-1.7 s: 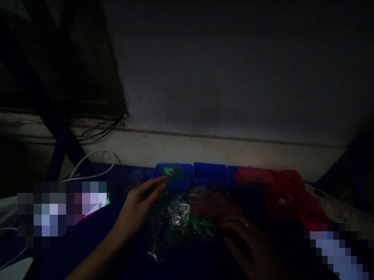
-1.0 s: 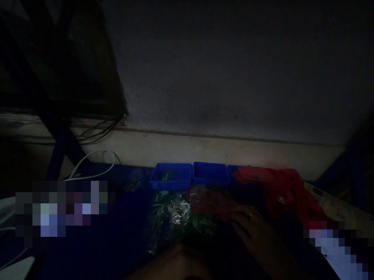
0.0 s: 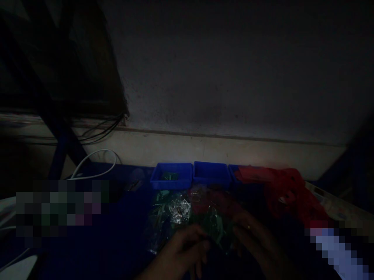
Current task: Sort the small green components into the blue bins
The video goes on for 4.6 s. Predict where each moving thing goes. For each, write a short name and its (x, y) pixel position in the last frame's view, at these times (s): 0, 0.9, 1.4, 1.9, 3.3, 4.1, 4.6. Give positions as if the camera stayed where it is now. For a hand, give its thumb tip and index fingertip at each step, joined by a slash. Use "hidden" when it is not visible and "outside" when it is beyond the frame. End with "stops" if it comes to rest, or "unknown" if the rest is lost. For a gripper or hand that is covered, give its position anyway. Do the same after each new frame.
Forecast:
small clear packet of green components: (217, 229) (215, 239) (214, 235) (214, 240) (213, 241) (214, 242) (215, 245)
left hand: (214, 241)/(209, 248) (210, 234)/(199, 260) (213, 247)/(211, 249) (207, 244)/(201, 259) (208, 244)/(211, 248) (207, 252)/(212, 252) (207, 246)/(211, 254)
right hand: (234, 225)/(228, 229) (224, 247)/(216, 228) (226, 243)/(219, 231) (227, 244)/(221, 236) unknown

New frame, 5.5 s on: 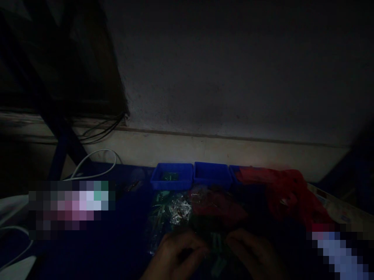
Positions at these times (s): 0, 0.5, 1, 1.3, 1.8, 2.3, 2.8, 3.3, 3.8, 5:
small clear packet of green components: (217, 248) (218, 248) (213, 237) (187, 190) (168, 177) stops
translucent red plastic pouch: hidden hidden hidden hidden hidden (215, 205) (217, 206) (230, 212) (227, 216) (225, 233)
left hand: (202, 248)/(206, 258) (204, 247)/(208, 256) (201, 239)/(205, 241) (176, 195)/(178, 190) (171, 191)/(173, 182) outside outside (207, 268)/(213, 274) (201, 253)/(216, 257) (212, 246)/(207, 223)

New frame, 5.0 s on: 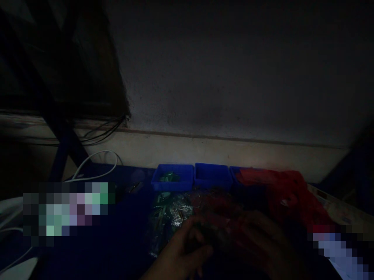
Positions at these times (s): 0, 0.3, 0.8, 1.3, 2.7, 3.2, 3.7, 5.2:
translucent red plastic pouch: (227, 233) (226, 238) (219, 236) (221, 236) (219, 230) (213, 227) (223, 229) (223, 238)
left hand: (213, 247)/(208, 224) (214, 248)/(216, 231) (212, 237)/(223, 232) (208, 232)/(207, 252) (214, 241)/(212, 254) (222, 276)/(218, 279) (201, 239)/(200, 228) outside/(247, 269)
right hand: (240, 222)/(240, 220) (241, 222)/(238, 215) (235, 238)/(221, 236) (229, 251)/(220, 241) (232, 233)/(227, 234) (225, 276)/(214, 248) unknown

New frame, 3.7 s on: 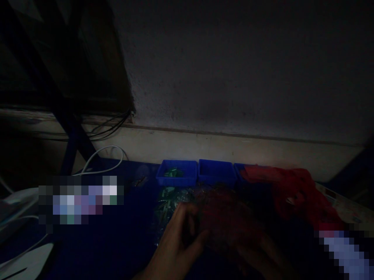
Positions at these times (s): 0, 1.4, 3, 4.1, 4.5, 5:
translucent red plastic pouch: (227, 224) (227, 232) (218, 209) (258, 173) stops
left hand: (205, 232)/(204, 222) outside/(251, 263) (217, 232)/(212, 233) (208, 271)/(225, 273) (209, 268)/(227, 274) (209, 267)/(228, 272)

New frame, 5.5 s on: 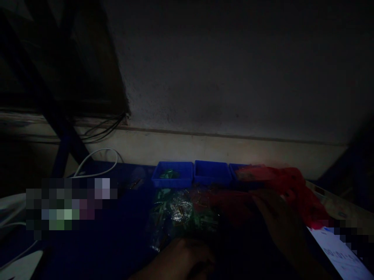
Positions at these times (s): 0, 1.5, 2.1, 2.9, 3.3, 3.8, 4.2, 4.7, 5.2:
translucent red plastic pouch: (235, 205) (221, 226) (217, 223) (222, 224) (211, 230) (224, 228) (226, 224) (216, 216) (226, 224)
left hand: (203, 266)/(221, 273) (213, 236)/(221, 248) (200, 228)/(204, 247) (208, 241)/(205, 205) (214, 248)/(219, 247) outside/(234, 242) (201, 230)/(205, 213) (205, 225)/(203, 232) outside/(233, 248)
right hand: (256, 197)/(248, 195) (227, 238)/(223, 245) (243, 207)/(241, 212) (233, 237)/(224, 231) (223, 237)/(221, 223) (220, 250)/(214, 234) (231, 240)/(223, 216) (238, 219)/(238, 221) (224, 257)/(215, 232)

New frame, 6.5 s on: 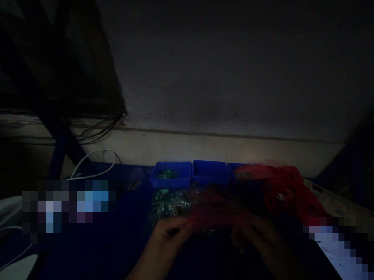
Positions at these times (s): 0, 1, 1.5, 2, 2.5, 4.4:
translucent red plastic pouch: (216, 218) (251, 172) stops
left hand: (198, 219)/(203, 238) (205, 254)/(212, 246) (204, 262)/(215, 253) (204, 271)/(223, 267) (205, 270)/(226, 270) (209, 250)/(207, 260)
right hand: (236, 216)/(233, 236) (269, 186)/(261, 172) (268, 179)/(262, 175) (263, 178)/(255, 175) (245, 191)/(232, 184) (215, 248)/(209, 251)

